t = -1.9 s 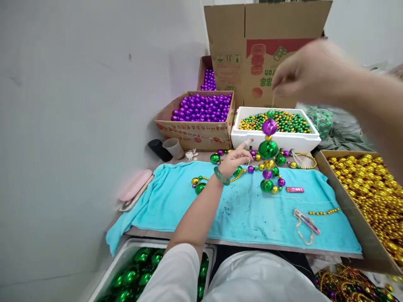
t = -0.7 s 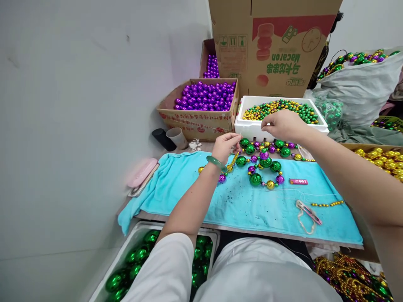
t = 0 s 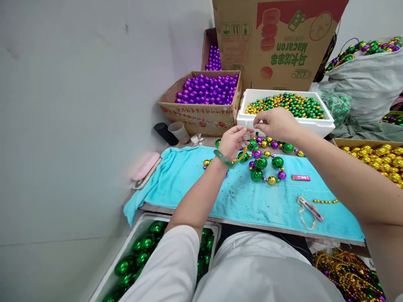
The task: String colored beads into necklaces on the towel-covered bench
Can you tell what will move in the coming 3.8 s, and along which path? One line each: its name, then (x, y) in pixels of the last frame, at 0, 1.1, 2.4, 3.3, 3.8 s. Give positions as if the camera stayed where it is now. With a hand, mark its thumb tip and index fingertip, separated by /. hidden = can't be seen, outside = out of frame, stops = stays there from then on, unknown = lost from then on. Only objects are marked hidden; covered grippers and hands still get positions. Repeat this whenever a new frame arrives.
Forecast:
green, purple and gold bead necklace: (258, 165) (252, 161) (255, 163) (249, 164) (254, 166)
left hand: (249, 129)/(248, 131) (250, 134)/(250, 135) (248, 126)/(248, 130) (235, 134)/(234, 135) (251, 139)/(250, 141)
right hand: (257, 125)/(254, 127) (266, 109)/(265, 110) (254, 122)/(252, 123) (317, 101)/(323, 99) (332, 118)/(331, 118)

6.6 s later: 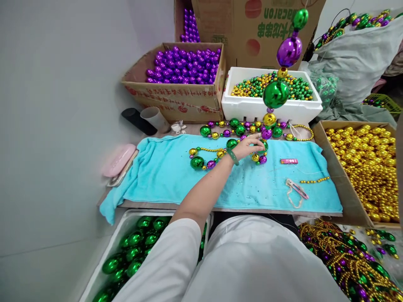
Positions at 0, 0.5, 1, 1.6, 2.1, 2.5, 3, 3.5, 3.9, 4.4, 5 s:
green, purple and gold bead necklace: (267, 134) (234, 127) (233, 144) (232, 152) (232, 151) (245, 148) (249, 144) (261, 154) (242, 145) (241, 144) (238, 146)
pink thread snips with cord loop: (297, 189) (297, 189) (297, 189) (297, 189) (297, 189) (297, 189) (297, 186) (306, 184) (275, 169) (272, 163) (294, 177)
left hand: (265, 149)/(264, 151) (234, 131)/(234, 132) (220, 139)/(219, 140) (200, 90)/(198, 94) (267, 140)/(263, 142) (279, 150)/(278, 151) (273, 149)/(270, 150) (263, 143)/(259, 144) (264, 144)/(260, 145) (268, 151)/(264, 153) (263, 146)/(260, 148)

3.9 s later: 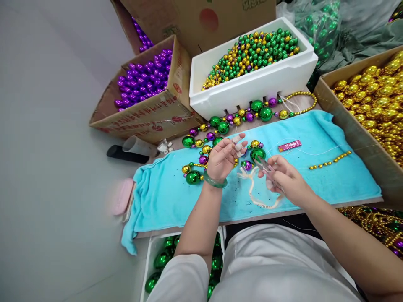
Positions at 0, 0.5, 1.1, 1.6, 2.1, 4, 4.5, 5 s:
green, purple and gold bead necklace: (205, 157) (202, 157) (202, 160) (195, 167) (225, 171) hidden hidden (189, 168)
pink thread snips with cord loop: (266, 169) (257, 164) (298, 166) (305, 172) stops
short gold bead strand: (331, 163) (331, 163) (331, 163) (321, 175) (321, 166) (328, 166) stops
left hand: (234, 146)/(233, 147) (240, 154)/(240, 156) (234, 149)/(234, 150) (228, 158)/(227, 158) (220, 161)/(220, 162) unknown
right hand: (265, 170)/(268, 167) (251, 152)/(251, 166) (293, 163)/(295, 158) (240, 165)/(240, 160) (298, 140)/(299, 132) unknown

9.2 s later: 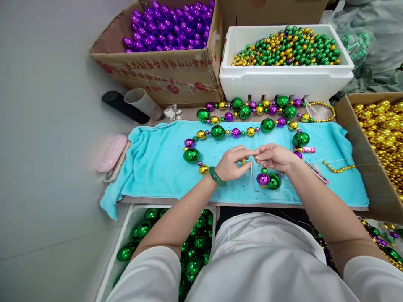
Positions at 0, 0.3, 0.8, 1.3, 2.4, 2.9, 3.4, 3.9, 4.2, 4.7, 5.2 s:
left hand: (252, 162)/(257, 155) (252, 156)/(255, 155) (256, 153)/(253, 157) (255, 154)/(255, 156) (250, 157)/(249, 160) (257, 159)/(255, 162) (261, 160)/(256, 165) (269, 170)/(264, 174) (263, 170)/(259, 175) (256, 175)/(253, 178) (265, 183)/(268, 187)
right hand: (255, 160)/(255, 158) (253, 156)/(255, 156) (260, 148)/(258, 149) (261, 147)/(255, 145) (277, 167)/(279, 167) (272, 152)/(277, 153) (272, 154)/(277, 154) (274, 162)/(280, 162) (270, 167)/(274, 165) (264, 175)/(254, 172) (264, 174)/(250, 171)

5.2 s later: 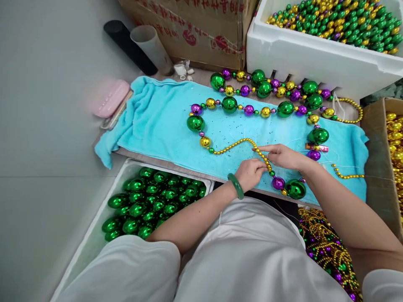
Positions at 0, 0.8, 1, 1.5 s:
left hand: (267, 170)/(269, 174) (264, 164)/(265, 169) (264, 162)/(266, 167) (262, 151)/(260, 156)
right hand: (268, 160)/(254, 154) (267, 150)/(261, 146) (272, 147)/(269, 142) (275, 146)/(274, 143)

